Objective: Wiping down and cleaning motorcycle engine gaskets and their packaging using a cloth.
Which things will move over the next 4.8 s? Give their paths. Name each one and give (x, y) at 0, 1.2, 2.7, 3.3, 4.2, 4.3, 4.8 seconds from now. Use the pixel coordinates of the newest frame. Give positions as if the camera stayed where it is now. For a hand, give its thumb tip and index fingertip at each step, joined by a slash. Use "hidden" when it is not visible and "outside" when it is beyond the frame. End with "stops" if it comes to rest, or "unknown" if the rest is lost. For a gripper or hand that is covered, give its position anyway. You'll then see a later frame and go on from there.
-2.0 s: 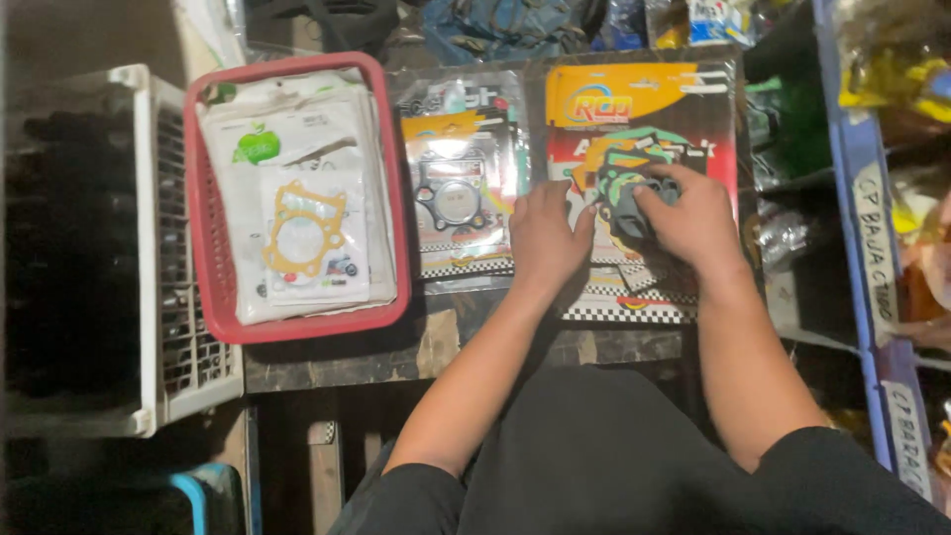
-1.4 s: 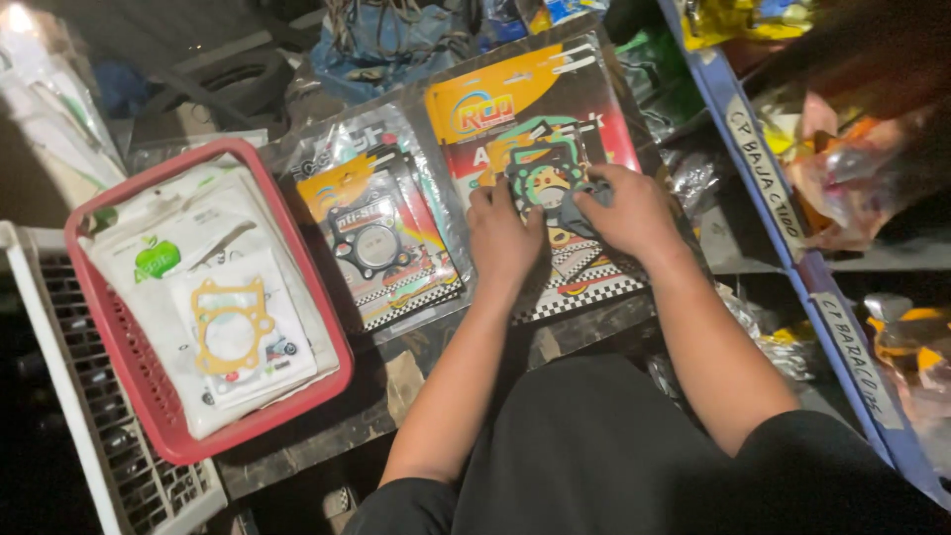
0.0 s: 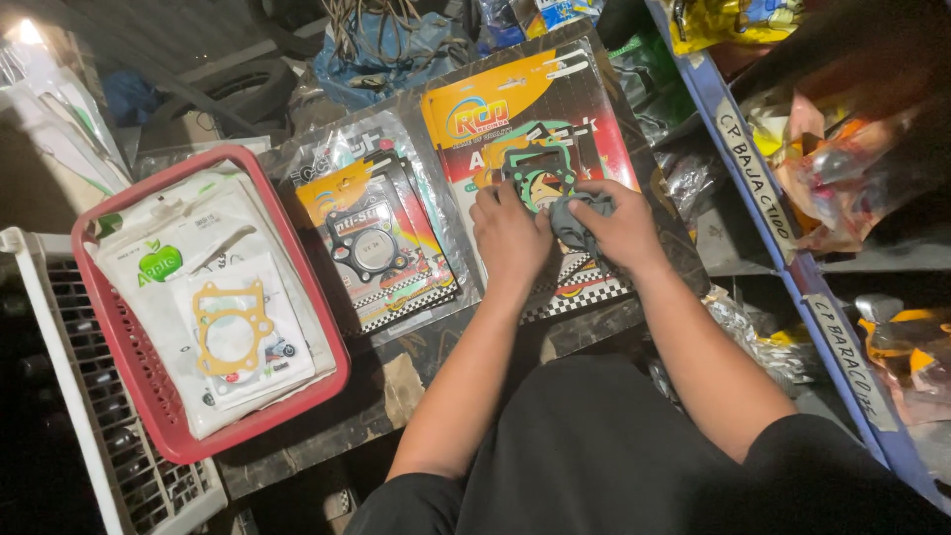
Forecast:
grey cleaning cloth: (575, 218) (595, 183) (543, 169) (545, 164) (523, 173) (557, 159) (585, 207)
bunch of green and tan gaskets: (541, 178) (543, 201) (548, 213) (551, 208) (551, 220) (563, 204) (554, 180)
left hand: (544, 216)/(509, 187) (528, 208)/(515, 188) (551, 207)/(549, 198) (535, 206)/(529, 169) (537, 194)/(537, 159) (540, 197)/(537, 161) (549, 195)/(501, 154)
right hand: (568, 210)/(577, 192) (598, 163)/(605, 148) (569, 177)/(558, 148) (558, 153)/(565, 143) (531, 197)/(526, 184) (589, 161)/(577, 143) (576, 186)/(585, 175)

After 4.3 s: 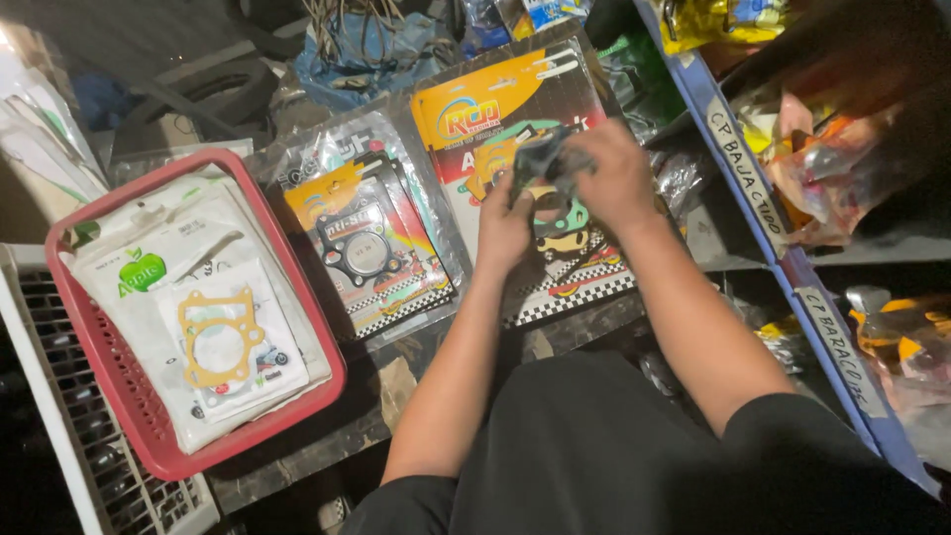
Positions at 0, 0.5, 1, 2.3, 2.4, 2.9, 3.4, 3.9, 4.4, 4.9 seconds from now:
grey cleaning cloth: (547, 160) (577, 208) (565, 206) (572, 140) (520, 158) (551, 129) (571, 145) (577, 190) (546, 151) (512, 189)
bunch of green and tan gaskets: (554, 205) (545, 181) (538, 177) (539, 199) (535, 223) (534, 200) (530, 191) (525, 188) (524, 201) (513, 179)
left hand: (531, 199)/(528, 163) (540, 197)/(491, 157) (534, 165)/(531, 168) (513, 181)/(533, 189) (520, 185)/(538, 201) (512, 186)/(523, 183) (506, 177)/(521, 179) (480, 171)/(501, 180) (479, 177)/(500, 166) (471, 158)/(496, 174)
right hand: (578, 163)/(567, 144) (567, 187)/(576, 176) (541, 203)/(536, 179) (563, 134)/(565, 120) (516, 186)/(514, 168) (573, 167)/(562, 145) (585, 153)/(593, 143) (547, 176)/(571, 158) (575, 143)/(569, 125) (529, 200)/(516, 178)

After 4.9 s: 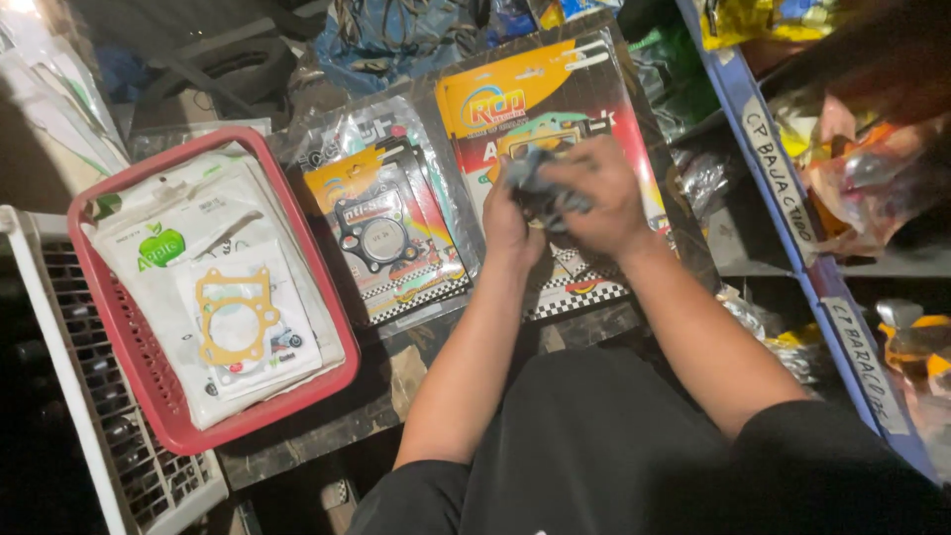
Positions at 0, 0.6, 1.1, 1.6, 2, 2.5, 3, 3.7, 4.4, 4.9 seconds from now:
grey cleaning cloth: (538, 181) (598, 222) (566, 235) (485, 247) (431, 245) (392, 259) (412, 273) (470, 263) (591, 241) (591, 241)
bunch of green and tan gaskets: (541, 171) (553, 177) (523, 184) (438, 206) (388, 224) (354, 240) (356, 245) (365, 246) (378, 245) (378, 245)
small Anti-Stick black gasket pack: (568, 253) (568, 253) (568, 253) (568, 253) (568, 253) (568, 253) (568, 253) (568, 253) (568, 253) (564, 201)
left hand: (499, 148)/(524, 165) (489, 156)/(511, 157) (481, 185)/(493, 180) (418, 225)/(398, 212) (372, 261)/(343, 246) (374, 264)/(352, 249) (387, 253)/(367, 248) (400, 249)/(376, 245) (539, 204)/(505, 190) (543, 203)/(503, 195)
right hand: (554, 193)/(542, 170) (597, 223)/(582, 192) (554, 191)/(560, 191) (471, 207)/(476, 209) (423, 217)/(427, 219) (383, 239)/(400, 223) (388, 248)/(411, 223) (475, 223)/(473, 185) (610, 201)/(626, 176) (594, 204)/(606, 177)

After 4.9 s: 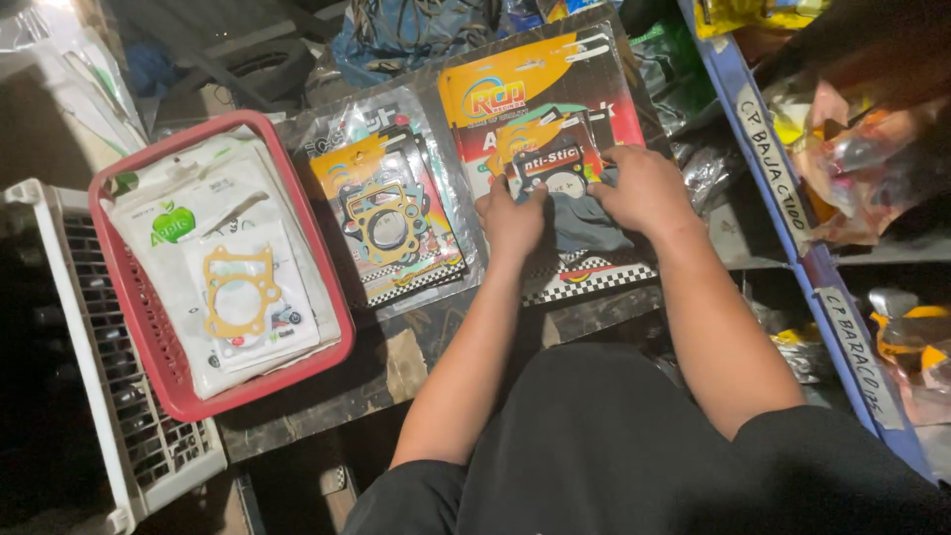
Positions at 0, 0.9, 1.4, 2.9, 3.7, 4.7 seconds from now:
grey cleaning cloth: (585, 223) (581, 206) (547, 164) (528, 132) (528, 170) (555, 139)
small Anti-Stick black gasket pack: (556, 175) (558, 154) (537, 182) (530, 189) stops
left hand: (543, 187)/(505, 179) (549, 159)/(542, 145) (511, 147)/(529, 153) (550, 207)/(526, 165) (538, 210)/(528, 171) (527, 205)/(504, 157)
right hand: (594, 188)/(607, 162) (599, 171)/(609, 139) (522, 205)/(538, 130) (535, 161)/(533, 130) (536, 196)/(525, 167) (530, 169)/(564, 148)

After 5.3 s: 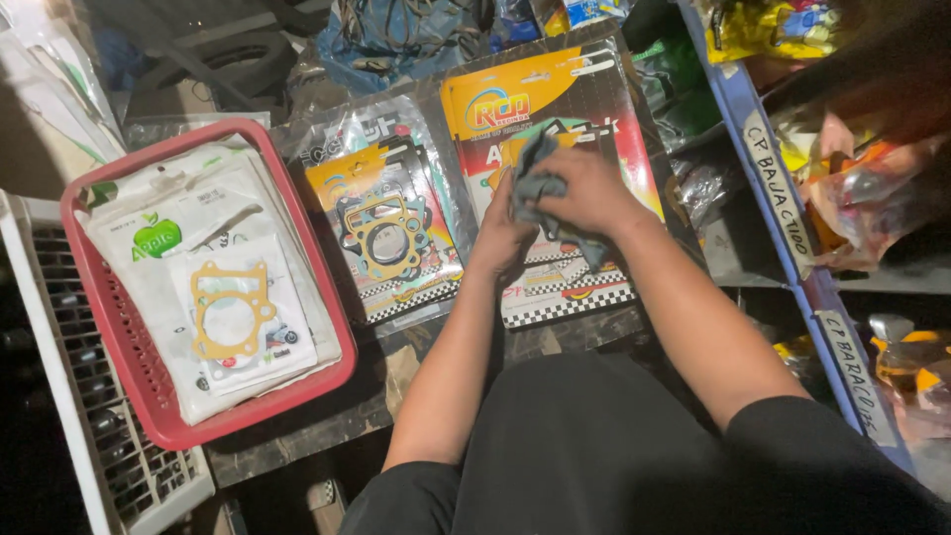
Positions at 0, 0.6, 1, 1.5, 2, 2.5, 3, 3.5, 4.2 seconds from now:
grey cleaning cloth: (542, 187) (549, 190) (540, 176) (559, 211) (599, 198) (586, 201) (572, 231) (609, 178) (605, 198)
left hand: (537, 238)/(515, 170) (543, 227)/(512, 168) (543, 221)/(522, 154) (545, 216)/(530, 161) (540, 212)/(525, 158) (540, 211)/(525, 158) (538, 216)/(525, 159) stops
right hand: (537, 206)/(535, 177) (548, 216)/(542, 191) (567, 231)/(540, 153) (547, 215)/(557, 200) (591, 199)/(606, 182) (582, 213)/(586, 195) (574, 250)/(569, 232) (609, 187)/(612, 168) (595, 201)/(597, 180)

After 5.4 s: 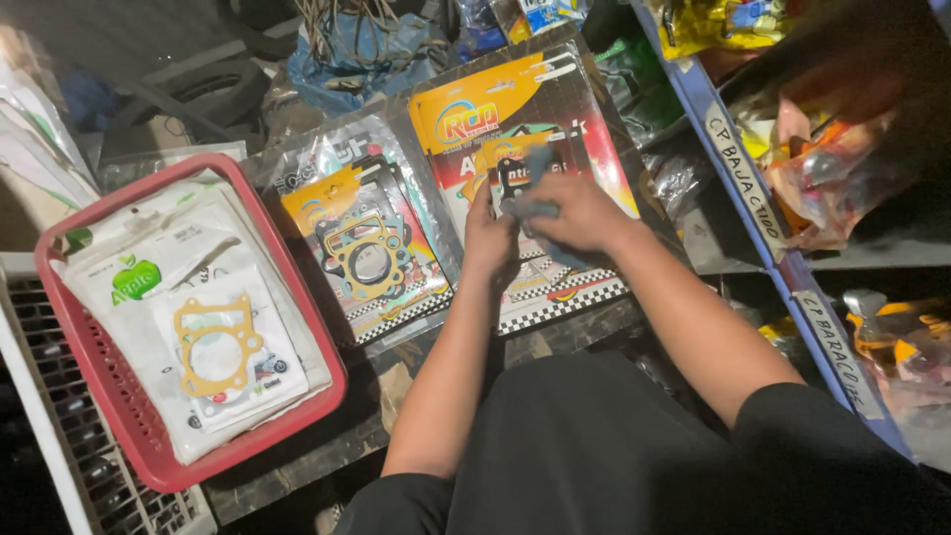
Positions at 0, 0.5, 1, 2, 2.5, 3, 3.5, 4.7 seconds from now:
grey cleaning cloth: (539, 201) (570, 168) (589, 187) (527, 222) (529, 217) (539, 215) (580, 243) (536, 208)
left hand: (513, 217)/(493, 171) (519, 218)/(499, 166) (516, 220)/(495, 168) (498, 198)/(494, 168) (487, 197)/(490, 175) (495, 197)/(496, 173) stops
right hand: (530, 226)/(522, 208) (557, 159)/(563, 137) (576, 187)/(587, 171) (518, 248)/(511, 231) (522, 231)/(514, 218) (535, 239)/(532, 224) (565, 236)/(567, 220) (524, 222)/(521, 202)

